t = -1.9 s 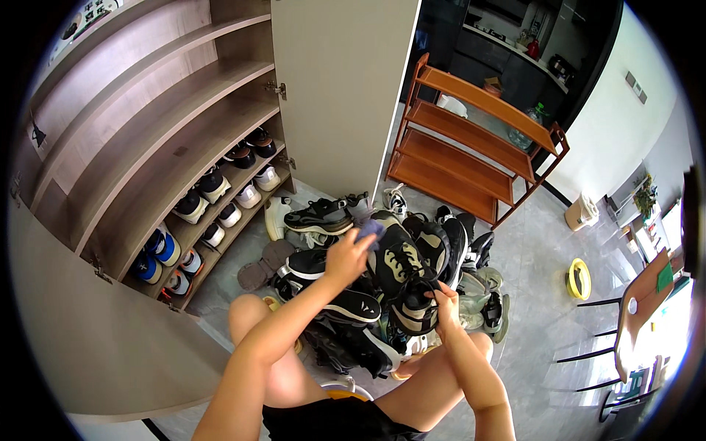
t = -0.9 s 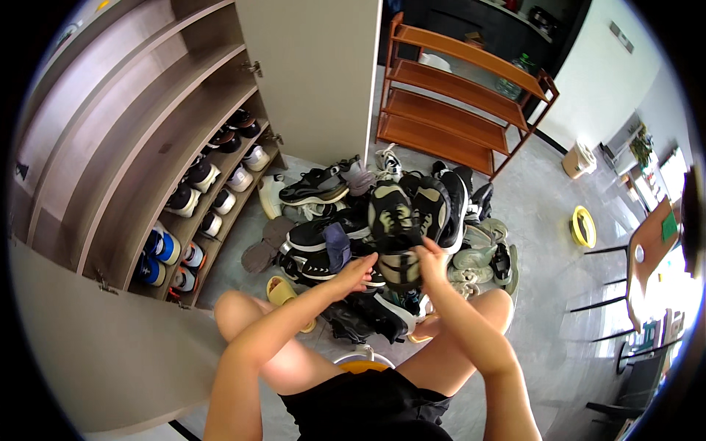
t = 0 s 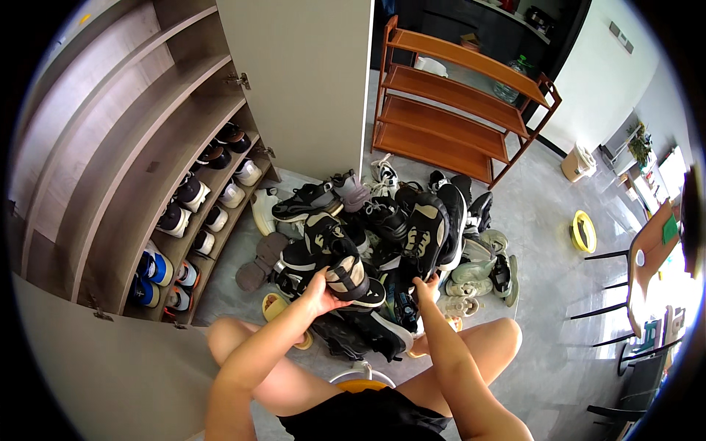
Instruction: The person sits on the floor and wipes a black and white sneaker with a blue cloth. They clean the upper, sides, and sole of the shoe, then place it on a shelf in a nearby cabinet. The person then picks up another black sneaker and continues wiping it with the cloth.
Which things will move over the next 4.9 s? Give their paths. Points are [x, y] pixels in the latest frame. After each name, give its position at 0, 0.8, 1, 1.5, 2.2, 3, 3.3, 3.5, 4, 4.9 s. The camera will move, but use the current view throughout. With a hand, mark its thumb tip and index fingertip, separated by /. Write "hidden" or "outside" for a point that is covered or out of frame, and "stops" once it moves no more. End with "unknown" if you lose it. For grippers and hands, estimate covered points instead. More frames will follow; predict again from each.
blue cloth: [329, 266] [329, 266] [329, 266] [329, 266] [329, 266] [329, 266] [331, 262] [334, 264] [363, 276] [371, 287]
black and beige sneaker: [336, 257] [213, 174] [196, 162] [187, 140] [189, 128] stops
black and beige sneaker: [422, 239] [269, 156] [221, 137] [208, 109] [211, 106] stops
left hand: [333, 263]/[352, 271] [242, 195]/[240, 195] [208, 178]/[215, 181] [224, 152]/[195, 161] [211, 135]/[192, 145] [294, 229]/[290, 221] [335, 264]/[316, 264] [338, 267]/[330, 264] [354, 283]/[350, 267] [364, 300]/[362, 282]
right hand: [416, 277]/[433, 271] [338, 189]/[339, 190] [284, 148]/[290, 153] [248, 124]/[258, 120] [229, 116]/[238, 107] [360, 241]/[358, 236] [373, 276]/[371, 271] [371, 285]/[369, 281] [366, 279]/[368, 273] [383, 285]/[377, 291]

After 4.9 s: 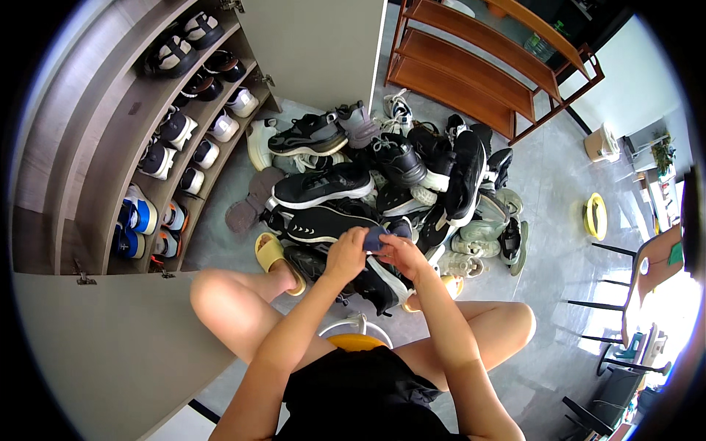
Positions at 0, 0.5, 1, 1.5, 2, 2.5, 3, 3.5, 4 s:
blue cloth: [373, 238] [314, 235] [293, 252] [291, 249] [300, 245] [297, 245] [304, 248] [301, 246] [295, 154]
black sneaker with white sole: [381, 284] [371, 274] [371, 279] [395, 245] [361, 218] [367, 213] [369, 204] [337, 231] [364, 193]
left hand: [363, 249]/[363, 229] [312, 232]/[302, 227] [287, 239]/[279, 239] [287, 238]/[271, 236] [295, 237]/[286, 236] [293, 239]/[285, 237] [293, 244]/[288, 246] [298, 239]/[291, 242] [300, 173]/[297, 146]
right hand: [386, 235]/[378, 241] [372, 296]/[379, 275] [388, 280]/[390, 275] [428, 270]/[419, 262] [377, 250]/[383, 227] [390, 233]/[393, 224] [391, 220]/[392, 207] [361, 256]/[355, 223] [401, 230]/[399, 193]

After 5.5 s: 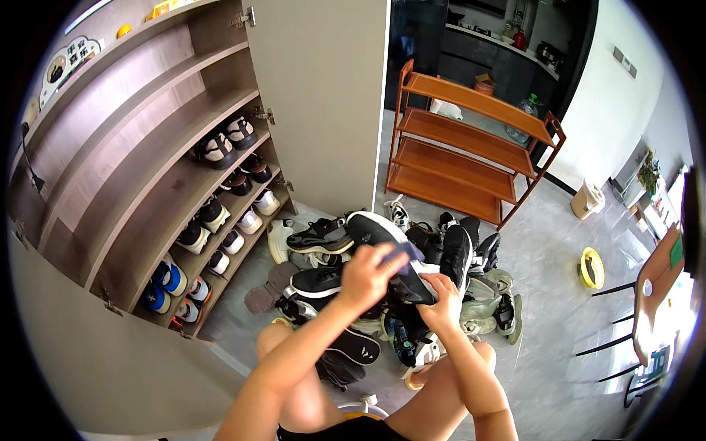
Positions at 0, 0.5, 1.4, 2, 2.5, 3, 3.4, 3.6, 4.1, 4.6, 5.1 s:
blue cloth: [399, 256] [372, 234] [397, 252] [365, 229] [368, 236] [348, 230] [358, 239] [370, 246] [417, 315] [417, 307] [338, 231]
black sneaker with white sole: [392, 256] [400, 281] [403, 277] [398, 282] [403, 283] [398, 285] [402, 284] [404, 282] [419, 258] [400, 266] [373, 298]
left hand: [384, 269]/[405, 257] [362, 250]/[379, 233] [376, 272]/[392, 254] [351, 247]/[365, 230] [353, 255]/[369, 239] [340, 250]/[349, 231] [348, 259]/[359, 242] [357, 266]/[370, 251] [390, 317]/[406, 301] [388, 316]/[408, 297] [330, 249]/[336, 226]
right hand: [418, 300]/[422, 276] [426, 308]/[422, 283] [431, 301]/[424, 294] [428, 306]/[423, 302] [434, 306]/[426, 300] [423, 308]/[423, 309] [425, 306]/[425, 306] [432, 301]/[424, 297] [442, 292]/[430, 285] [428, 298]/[420, 292] [406, 326]/[392, 303]

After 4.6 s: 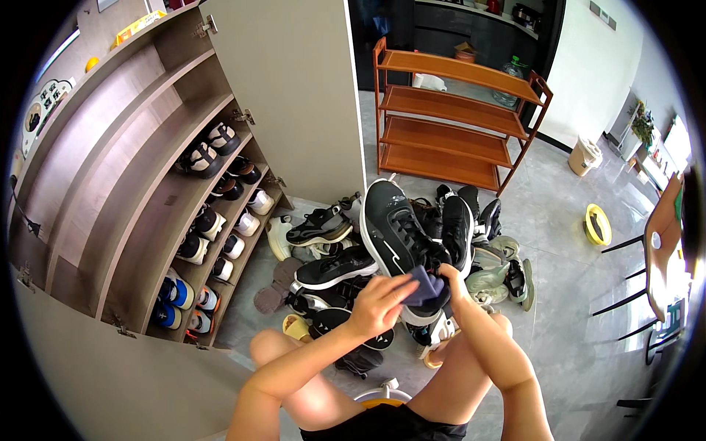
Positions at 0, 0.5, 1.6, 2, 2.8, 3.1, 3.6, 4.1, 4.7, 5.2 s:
blue cloth: [422, 286] [333, 218] [345, 215] [376, 235] [398, 251] [366, 223] [340, 209] [342, 209] [341, 207] [347, 213]
black sneaker with white sole: [402, 246] [378, 282] [389, 260] [394, 274] [390, 262] [396, 257] [392, 260] [396, 266] stops
left hand: [394, 298]/[411, 277] [328, 238]/[330, 214] [336, 234]/[341, 213] [367, 258]/[380, 242] [381, 270]/[398, 253] [358, 248]/[365, 226] [337, 232]/[344, 208] [340, 234]/[350, 210] [334, 229]/[338, 204] [344, 235]/[349, 212]
right hand: [434, 274]/[425, 270] [415, 306]/[398, 284] [419, 297]/[417, 270] [419, 302]/[413, 274] [423, 295]/[421, 268] [422, 292]/[422, 266] [426, 288]/[426, 266] [429, 289]/[425, 268] [431, 291]/[420, 269] [430, 288]/[420, 281]

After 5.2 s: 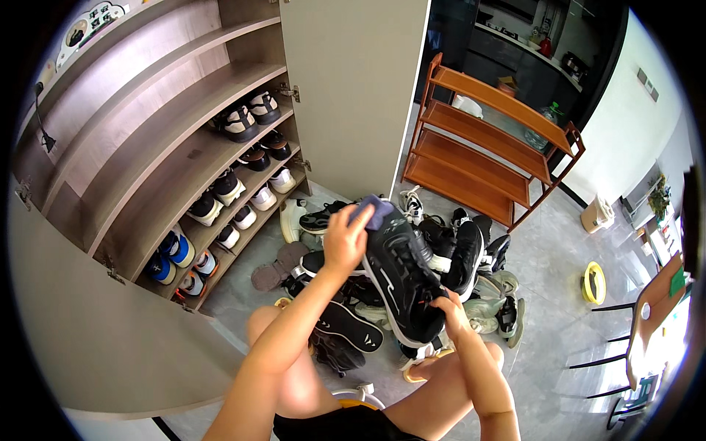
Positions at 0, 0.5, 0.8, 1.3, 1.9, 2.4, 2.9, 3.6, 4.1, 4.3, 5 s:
blue cloth: [373, 212] [427, 284] [377, 214] [419, 267] [370, 216] [399, 259] [422, 281] [409, 263] [400, 251] [411, 258] [374, 215]
black sneaker with white sole: [404, 276] [419, 259] [407, 274] [426, 262] [398, 281] [396, 277] [399, 259] [402, 278] [408, 265] [405, 263] [410, 271]
left hand: [364, 233]/[376, 211] [405, 300]/[428, 283] [366, 234]/[379, 217] [399, 288]/[420, 272] [358, 236]/[372, 218] [381, 267]/[402, 252] [401, 294]/[423, 281] [391, 278]/[409, 265] [385, 267]/[401, 250] [393, 275]/[414, 262] [367, 239]/[383, 221]
right hand: [433, 301]/[424, 293] [447, 288]/[439, 283] [436, 298]/[428, 292] [448, 287]/[438, 283] [426, 310]/[415, 300] [417, 310]/[415, 281] [421, 308]/[426, 283] [417, 312]/[416, 288] [427, 306]/[427, 283] [427, 305]/[429, 282] [436, 301]/[435, 280]

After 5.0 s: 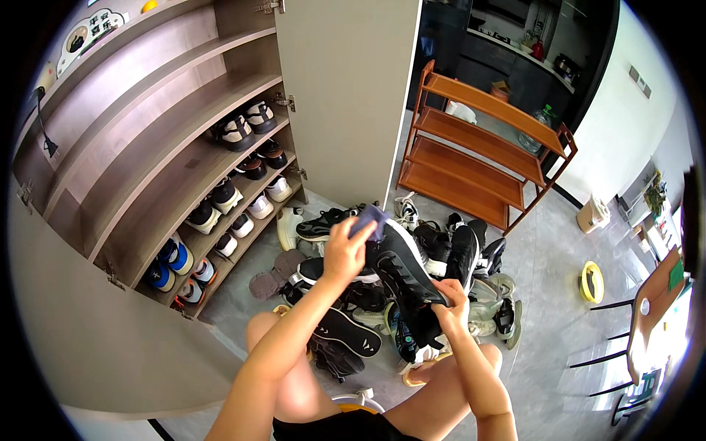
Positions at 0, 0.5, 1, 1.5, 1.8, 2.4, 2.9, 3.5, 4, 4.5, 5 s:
blue cloth: [370, 222] [364, 217] [384, 231] [417, 273] [395, 243] [398, 252] [397, 252] [375, 233] [395, 251] [408, 274] [418, 276]
black sneaker with white sole: [406, 276] [399, 280] [407, 276] [417, 264] [412, 273] [416, 270] [409, 271] [395, 287] [401, 284] [401, 290] [393, 264]
left hand: [364, 245]/[378, 227] [357, 238]/[372, 220] [368, 249]/[384, 233] [398, 293]/[420, 278] [378, 260]/[396, 247] [385, 273]/[403, 258] [377, 272]/[398, 258] [365, 253]/[381, 235] [379, 270]/[396, 256] [388, 279]/[407, 272] [399, 287]/[419, 277]
right hand: [432, 304]/[431, 283] [432, 308]/[426, 288] [437, 303]/[429, 291] [443, 294]/[438, 286] [438, 302]/[434, 294] [443, 295]/[438, 292] [434, 301]/[428, 293] [415, 305]/[413, 289] [424, 312]/[418, 296] [420, 311]/[412, 300] [432, 307]/[427, 292]

